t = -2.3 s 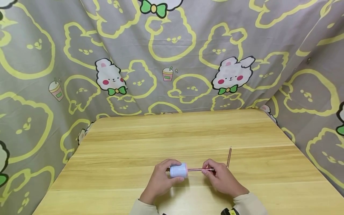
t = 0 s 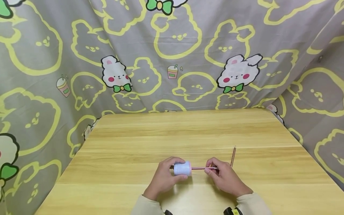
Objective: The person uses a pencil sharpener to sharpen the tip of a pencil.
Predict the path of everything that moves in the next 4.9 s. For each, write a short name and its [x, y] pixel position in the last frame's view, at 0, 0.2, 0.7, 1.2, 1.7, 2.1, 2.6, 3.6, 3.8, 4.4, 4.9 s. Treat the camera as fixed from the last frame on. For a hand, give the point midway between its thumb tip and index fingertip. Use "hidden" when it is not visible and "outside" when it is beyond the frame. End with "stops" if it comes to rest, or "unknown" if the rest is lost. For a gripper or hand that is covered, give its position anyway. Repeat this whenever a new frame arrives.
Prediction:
light blue pencil sharpener with pink lid: [183, 169] [182, 169] [182, 168] [181, 168] [181, 168] [178, 167] [175, 167] [178, 169] stops
red and black striped pencil: [204, 168] [203, 168] [203, 168] [202, 168] [202, 167] [199, 166] [196, 165] [199, 168] stops
left hand: [186, 172] [186, 172] [186, 172] [185, 172] [185, 171] [182, 170] [179, 169] [182, 172] stops
right hand: [206, 171] [207, 171] [206, 171] [205, 171] [205, 171] [202, 170] [199, 169] [203, 171] stops

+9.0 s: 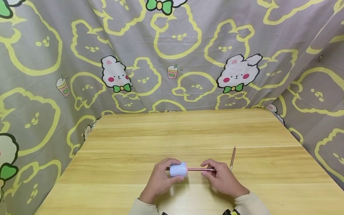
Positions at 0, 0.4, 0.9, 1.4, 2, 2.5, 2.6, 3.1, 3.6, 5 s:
red and black striped pencil: [200, 170] [200, 169] [200, 169] [200, 170] [201, 169] [202, 168] [203, 168] [210, 157] [224, 148] [252, 155]
right hand: [202, 171] [203, 172] [203, 172] [201, 172] [201, 173] [205, 171] [206, 170] [215, 161] [226, 153] [254, 157]

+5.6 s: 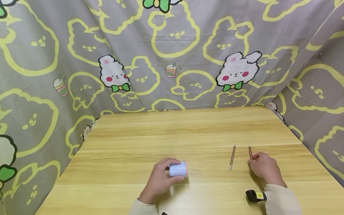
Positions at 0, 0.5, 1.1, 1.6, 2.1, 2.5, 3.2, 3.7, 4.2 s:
red and black striped pencil: [232, 157] [232, 157] [232, 157] [232, 157] [233, 158] [234, 159] [230, 158] [229, 149] [222, 155]
right hand: [253, 160] [253, 161] [251, 156] [233, 158] [229, 168] [232, 167] [238, 169] [236, 160] [229, 159]

